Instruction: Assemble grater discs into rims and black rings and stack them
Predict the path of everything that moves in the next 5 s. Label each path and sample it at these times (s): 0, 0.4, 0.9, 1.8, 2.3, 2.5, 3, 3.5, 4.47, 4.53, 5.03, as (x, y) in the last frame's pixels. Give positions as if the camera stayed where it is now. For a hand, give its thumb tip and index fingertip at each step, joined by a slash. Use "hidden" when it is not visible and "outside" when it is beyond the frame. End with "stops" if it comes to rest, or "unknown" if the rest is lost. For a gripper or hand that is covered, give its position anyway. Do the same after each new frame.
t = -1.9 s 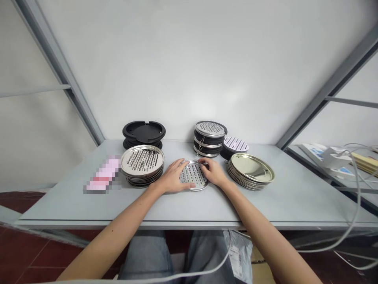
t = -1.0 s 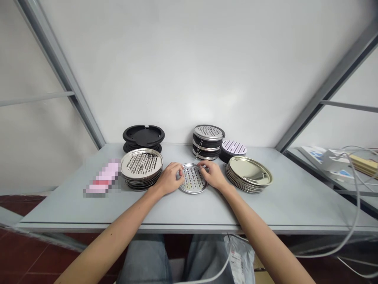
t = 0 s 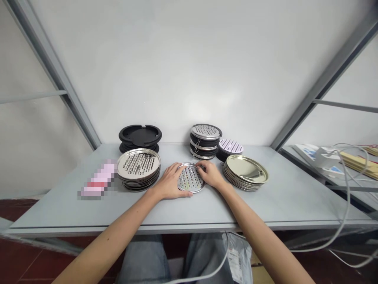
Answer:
silver grater disc lid: (139, 163) (139, 163) (139, 163) (139, 163) (138, 163) (138, 163) (140, 162) (174, 156) (190, 160) (190, 160) (199, 154)
left hand: (191, 195)/(187, 166) (187, 188)/(187, 165) (187, 186)/(186, 165) (186, 185)/(187, 170) (159, 167)/(158, 163) (158, 169)/(157, 170) (159, 167)/(164, 169) (178, 170)/(184, 169) (178, 149)/(181, 151) (178, 149)/(181, 151) (181, 156)/(186, 160)
right hand: (199, 168)/(195, 167) (201, 167)/(197, 166) (200, 167)/(197, 166) (200, 167)/(197, 166) (200, 167)/(196, 166) (200, 167)/(197, 167) (199, 167)/(196, 167) (199, 164)/(198, 157) (186, 184)/(199, 147) (186, 184)/(198, 147) (208, 168)/(203, 146)

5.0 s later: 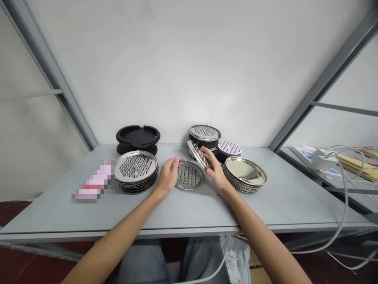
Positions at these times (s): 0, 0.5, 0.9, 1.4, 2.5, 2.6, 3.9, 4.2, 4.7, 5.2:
silver grater disc lid: (198, 155) (193, 158) (190, 169) (190, 173) (190, 175) (190, 174) (193, 170) stops
left hand: (180, 157)/(184, 161) (188, 188)/(179, 161) (188, 192)/(173, 158) (187, 192)/(181, 163) (188, 194)/(183, 168) (188, 192)/(183, 168) (186, 178)/(188, 170) (181, 172)/(182, 165) (181, 173)/(183, 169) (183, 174)/(182, 160)
right hand: (206, 169)/(202, 147) (202, 168)/(195, 155) (191, 183)/(190, 164) (190, 188)/(189, 167) (192, 194)/(188, 169) (192, 189)/(188, 169) (202, 165)/(194, 164) (198, 171)/(196, 162) (198, 171)/(196, 161) (197, 171)/(196, 165)

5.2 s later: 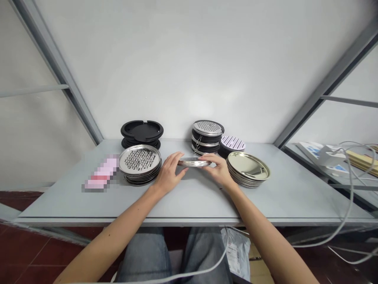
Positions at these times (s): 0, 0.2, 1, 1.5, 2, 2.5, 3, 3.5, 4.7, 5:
left hand: (186, 168)/(185, 154) (186, 170)/(189, 162) (185, 168)/(187, 157) (182, 164)/(184, 155) (186, 168)/(187, 156) (178, 161)/(180, 154) (184, 167)/(184, 154) (180, 165)/(185, 159) (183, 168)/(185, 156) (182, 169)/(190, 163)
right hand: (200, 165)/(199, 160) (198, 167)/(195, 163) (199, 166)/(198, 162) (201, 162)/(203, 153) (201, 165)/(198, 159) (202, 161)/(203, 151) (202, 164)/(199, 158) (199, 166)/(199, 155) (201, 165)/(198, 159) (195, 168)/(194, 162)

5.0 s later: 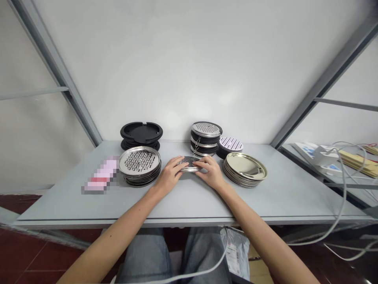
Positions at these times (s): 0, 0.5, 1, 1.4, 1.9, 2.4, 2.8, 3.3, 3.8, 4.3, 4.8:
silver grater disc lid: (190, 163) (192, 161) (192, 164) (194, 162) (192, 164) (190, 164) (188, 165) (192, 172) (192, 174) (193, 169) (191, 162)
left hand: (182, 170)/(190, 163) (181, 168)/(186, 159) (188, 172)/(193, 164) (183, 168)/(187, 159) (190, 173)/(190, 161) (189, 174)/(190, 165) (188, 178)/(189, 166) (190, 183)/(193, 176) (193, 189)/(187, 164) (192, 184)/(187, 163) (185, 167)/(182, 160)
right hand: (195, 169)/(193, 163) (201, 164)/(198, 158) (197, 168)/(194, 163) (200, 166)/(199, 159) (199, 168)/(195, 164) (196, 173)/(196, 164) (194, 179)/(193, 167) (198, 166)/(195, 163) (193, 173)/(192, 161) (199, 165)/(194, 161) (200, 166)/(199, 159)

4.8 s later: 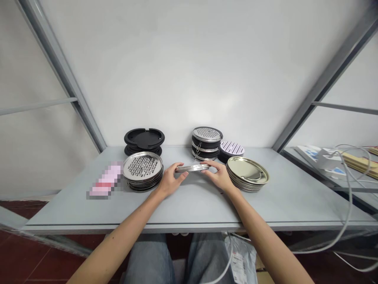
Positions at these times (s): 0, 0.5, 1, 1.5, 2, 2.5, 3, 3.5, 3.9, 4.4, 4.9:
silver grater disc lid: (193, 167) (195, 172) (200, 173) (202, 173) (202, 173) (203, 174) (204, 174) (204, 173) (202, 173) (206, 161) (201, 166)
black notched ring base: (145, 138) (145, 138) (145, 138) (145, 138) (150, 137) (182, 158) (184, 175) (182, 173) (179, 168) (179, 168) (181, 175)
left hand: (187, 171)/(184, 165) (192, 186)/(191, 169) (193, 190)/(193, 172) (166, 143)/(161, 135) (168, 143)/(168, 143) (171, 169)/(178, 166) (165, 167)/(175, 170) (188, 190)/(188, 174) (184, 180)/(185, 170) (183, 179)/(185, 170) (186, 191)/(190, 184)
right hand: (202, 170)/(201, 164) (201, 170)/(197, 167) (201, 171)/(198, 170) (204, 169)/(204, 170) (204, 169)/(203, 169) (203, 170)/(202, 169) (205, 169)/(202, 168) (203, 170)/(200, 167) (200, 187)/(198, 162) (213, 167)/(210, 159) (200, 176)/(195, 170)

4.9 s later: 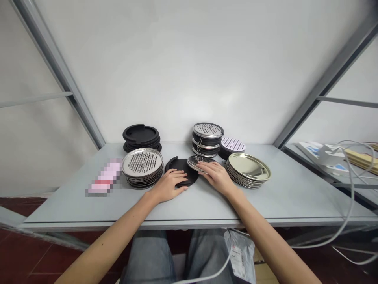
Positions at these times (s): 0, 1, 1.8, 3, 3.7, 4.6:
silver grater disc lid: (201, 163) (199, 169) (194, 171) (192, 169) (195, 165) (195, 163)
left hand: (187, 188)/(190, 181) (185, 180)/(187, 170) (186, 184)/(186, 170) (185, 182)/(184, 166) (184, 180)/(185, 165) (180, 171)/(180, 158)
right hand: (201, 173)/(195, 167) (206, 166)/(209, 159) (205, 166)/(205, 158) (196, 187)/(197, 162) (198, 177)/(199, 160) (209, 166)/(205, 161)

